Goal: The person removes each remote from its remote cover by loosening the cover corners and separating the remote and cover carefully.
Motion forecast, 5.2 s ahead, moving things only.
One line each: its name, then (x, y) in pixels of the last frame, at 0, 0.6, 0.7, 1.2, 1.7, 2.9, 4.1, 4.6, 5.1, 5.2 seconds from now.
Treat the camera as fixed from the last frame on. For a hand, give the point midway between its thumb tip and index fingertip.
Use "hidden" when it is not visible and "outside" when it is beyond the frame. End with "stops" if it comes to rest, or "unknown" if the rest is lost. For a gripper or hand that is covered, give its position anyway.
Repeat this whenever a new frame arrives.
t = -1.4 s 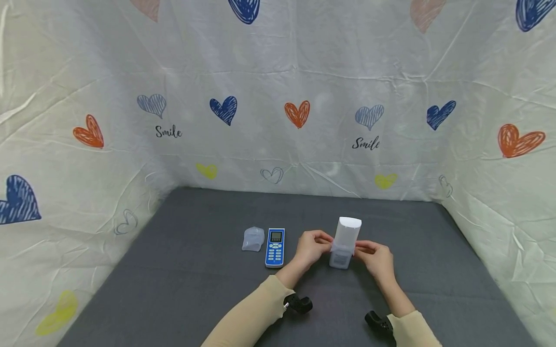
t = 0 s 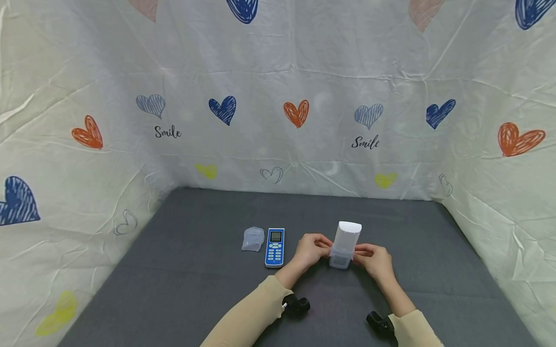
right hand: (334, 249) (333, 251) (333, 251) (333, 252) (333, 253) (339, 237) (334, 225) (342, 220) stops

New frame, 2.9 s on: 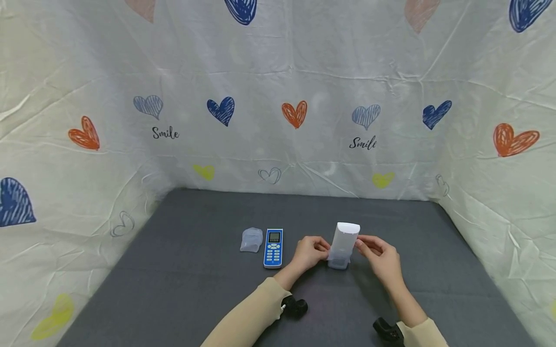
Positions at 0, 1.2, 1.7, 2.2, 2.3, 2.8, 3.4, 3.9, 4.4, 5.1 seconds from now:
long white remote control: (343, 245) (343, 244) (346, 241) (347, 240) (348, 240) (348, 241) (348, 237) (349, 236) stops
right hand: (338, 237) (333, 225) (340, 220) (342, 218) (342, 218) (342, 217) (343, 215) stops

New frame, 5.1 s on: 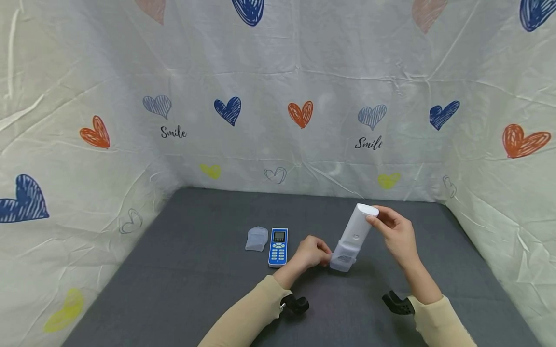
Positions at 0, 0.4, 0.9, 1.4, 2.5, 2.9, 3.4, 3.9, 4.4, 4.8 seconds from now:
long white remote control: (355, 233) (356, 232) (356, 232) (359, 232) (362, 237) (365, 250) (362, 259) stops
larger translucent remote cover: (344, 257) (344, 258) (344, 258) (345, 257) (334, 241) (333, 239) (333, 235) (334, 234) stops
left hand: (313, 255) (313, 256) (313, 257) (313, 253) (306, 233) (303, 231) (303, 226) (306, 224) stops
right hand: (350, 211) (351, 211) (352, 210) (357, 210) (368, 231) (368, 241) (364, 259) (360, 268) (359, 274) (360, 275)

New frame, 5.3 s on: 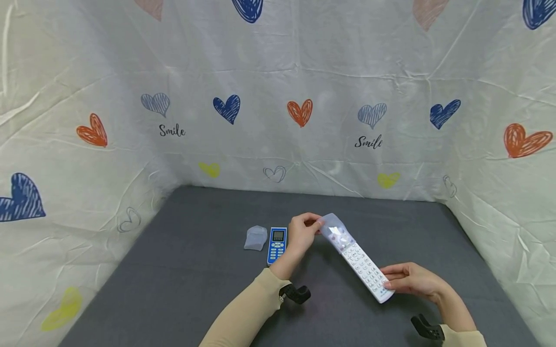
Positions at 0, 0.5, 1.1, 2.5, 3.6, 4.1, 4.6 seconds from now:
long white remote control: (361, 263) (360, 263) (361, 262) hidden (364, 265) (365, 266) (372, 271)
larger translucent remote cover: (335, 231) (334, 230) (332, 227) (330, 224) (328, 224) (327, 224) (320, 222)
left hand: (306, 218) (304, 216) (303, 215) (301, 213) (298, 212) (297, 212) (291, 210)

